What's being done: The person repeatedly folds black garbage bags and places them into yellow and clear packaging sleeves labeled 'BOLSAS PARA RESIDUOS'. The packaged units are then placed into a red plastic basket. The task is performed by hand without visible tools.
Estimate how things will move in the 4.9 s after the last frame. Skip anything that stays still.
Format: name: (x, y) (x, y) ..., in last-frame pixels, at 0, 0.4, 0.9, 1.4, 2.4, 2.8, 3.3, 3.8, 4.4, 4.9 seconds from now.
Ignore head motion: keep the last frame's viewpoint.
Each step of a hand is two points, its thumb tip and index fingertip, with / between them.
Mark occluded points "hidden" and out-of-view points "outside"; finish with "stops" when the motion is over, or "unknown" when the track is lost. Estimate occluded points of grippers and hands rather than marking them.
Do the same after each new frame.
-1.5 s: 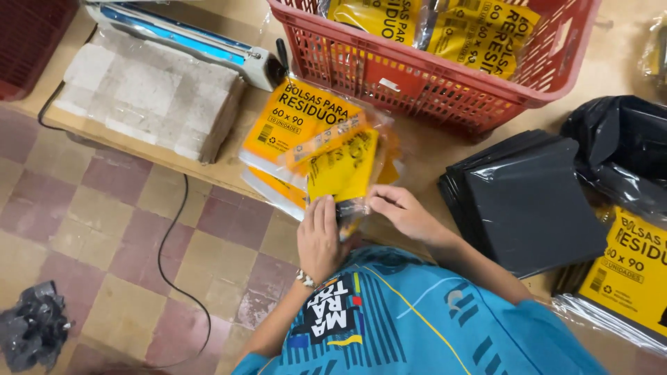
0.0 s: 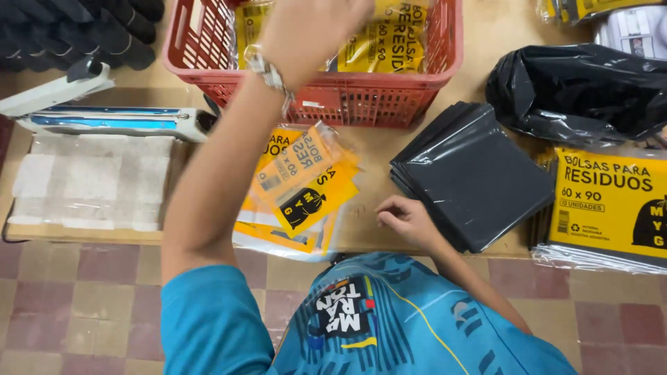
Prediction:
filled yellow garbage bag package: (380, 31) (362, 62) stops
folded black garbage bags: (482, 182) (482, 182) (467, 193) (416, 220) (382, 215) (368, 217) (355, 214) (348, 210) (321, 224) (305, 211)
yellow and clear packaging sleeve: (302, 182) (302, 182) (302, 182) (302, 182) (278, 165) (264, 164) (258, 164) (262, 162) (254, 166) (255, 164)
left hand: (351, 5)/(354, 11) (361, 193)/(355, 191) (391, 178)/(394, 183) (388, 214)/(392, 204) (226, 161)/(220, 157) (315, 200)/(305, 190) (297, 188)/(296, 189) (297, 185)/(297, 186) (295, 188)/(293, 182) (260, 222)/(251, 221)
right hand: (379, 214)/(376, 211) (434, 203)/(440, 187) (417, 229)/(411, 223) (429, 218)/(435, 199) (393, 207)/(398, 196) (379, 205)/(381, 200) (364, 204)/(366, 198) (361, 197)/(362, 190) (318, 202)/(318, 186) (317, 157)/(322, 160)

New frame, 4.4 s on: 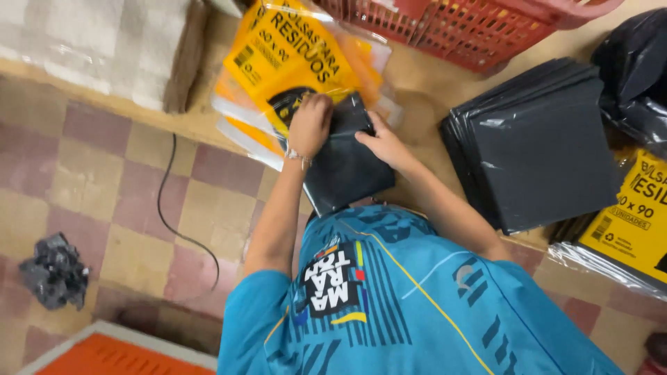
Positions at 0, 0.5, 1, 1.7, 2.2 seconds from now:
folded black garbage bags: (346, 158) (332, 139) (327, 136) outside hidden
yellow and clear packaging sleeve: (292, 68) (292, 66) (318, 116) outside outside
left hand: (331, 109)/(331, 102) (281, 137)/(271, 133) (289, 186)/(284, 181) outside outside
right hand: (351, 134)/(355, 115) (364, 79)/(368, 84) (376, 164)/(375, 169) (439, 162)/(458, 142) (484, 170)/(495, 160)

